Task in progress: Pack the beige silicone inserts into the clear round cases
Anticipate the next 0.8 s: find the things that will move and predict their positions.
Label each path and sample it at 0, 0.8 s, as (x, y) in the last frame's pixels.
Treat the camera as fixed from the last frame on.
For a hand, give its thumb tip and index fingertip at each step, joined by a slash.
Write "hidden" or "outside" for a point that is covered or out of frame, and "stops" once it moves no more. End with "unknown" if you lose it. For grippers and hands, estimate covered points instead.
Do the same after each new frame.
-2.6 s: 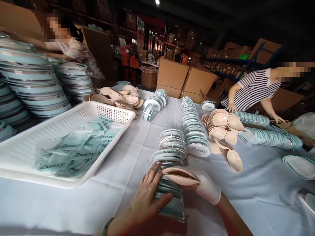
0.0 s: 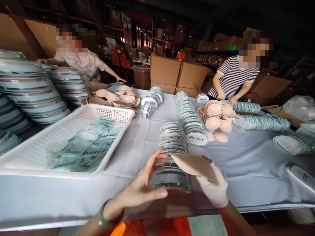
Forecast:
beige silicone insert: (194, 166) (176, 186)
clear round case with teal rim: (170, 180) (173, 188)
left hand: (170, 191)/(166, 150) (162, 199)/(163, 173)
right hand: (194, 166)/(189, 157) (192, 187)/(187, 190)

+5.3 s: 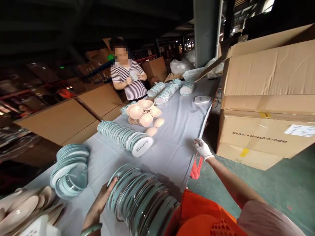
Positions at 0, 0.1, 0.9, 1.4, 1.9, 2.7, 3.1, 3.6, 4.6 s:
row of clear round cases: (129, 189) (129, 189) (127, 191) (128, 186) (118, 192) (120, 189) (111, 193) (113, 186) (113, 186)
right hand: (192, 142)/(190, 140) (193, 143)/(191, 141) (186, 141)/(188, 138) (155, 186)/(153, 172) (137, 175)/(145, 179) (143, 176)/(146, 176) (124, 182)/(118, 185) (113, 208)/(114, 208) (150, 188)/(148, 182)

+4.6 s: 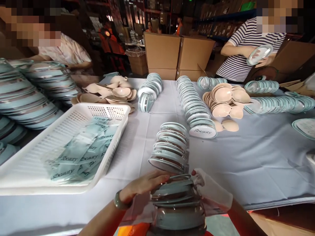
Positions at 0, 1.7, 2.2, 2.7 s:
clear round case with teal rim: (179, 220) (181, 214) (177, 205) (175, 198)
clear round case with teal rim: (174, 190) (184, 184) stops
left hand: (173, 177)/(181, 179) (170, 229)/(170, 193) (166, 218)/(161, 194) (171, 218)/(174, 199)
right hand: (193, 190)/(190, 177) (207, 190)/(201, 189) (198, 216)/(204, 220) (172, 232)/outside

